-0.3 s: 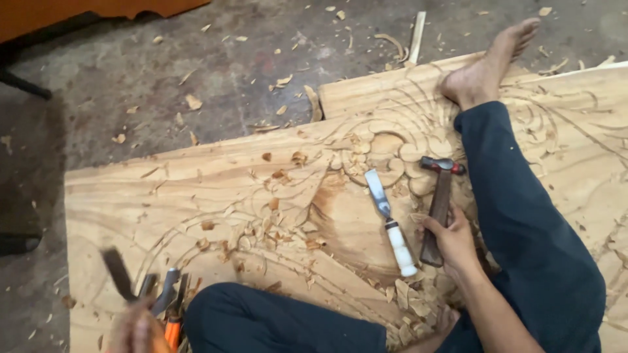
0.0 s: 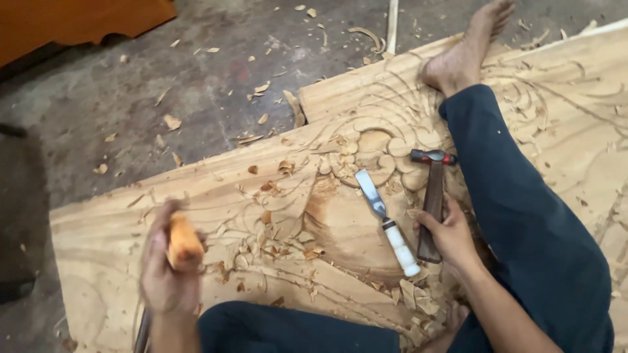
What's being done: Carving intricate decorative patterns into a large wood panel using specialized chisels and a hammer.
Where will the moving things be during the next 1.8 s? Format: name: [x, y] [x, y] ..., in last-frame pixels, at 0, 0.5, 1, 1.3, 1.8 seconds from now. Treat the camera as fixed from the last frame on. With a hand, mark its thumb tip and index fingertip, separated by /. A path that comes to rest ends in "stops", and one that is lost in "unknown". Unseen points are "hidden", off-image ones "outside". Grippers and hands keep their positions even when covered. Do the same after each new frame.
orange-handled chisel: [184, 240] [278, 160] [279, 163] [289, 157] [284, 177]
red and black ball-peen hammer with wooden handle: [433, 198] [437, 192] [424, 206] [465, 216] [387, 214]
left hand: [157, 235]/[169, 206] [295, 155]/[289, 149] [291, 151]/[279, 150] [308, 148]/[298, 149] [314, 169]/[304, 172]
right hand: [417, 214]/[426, 195] [414, 226]/[421, 208] [401, 244]/[407, 221] [489, 237]/[425, 234] [392, 248]/[395, 237]

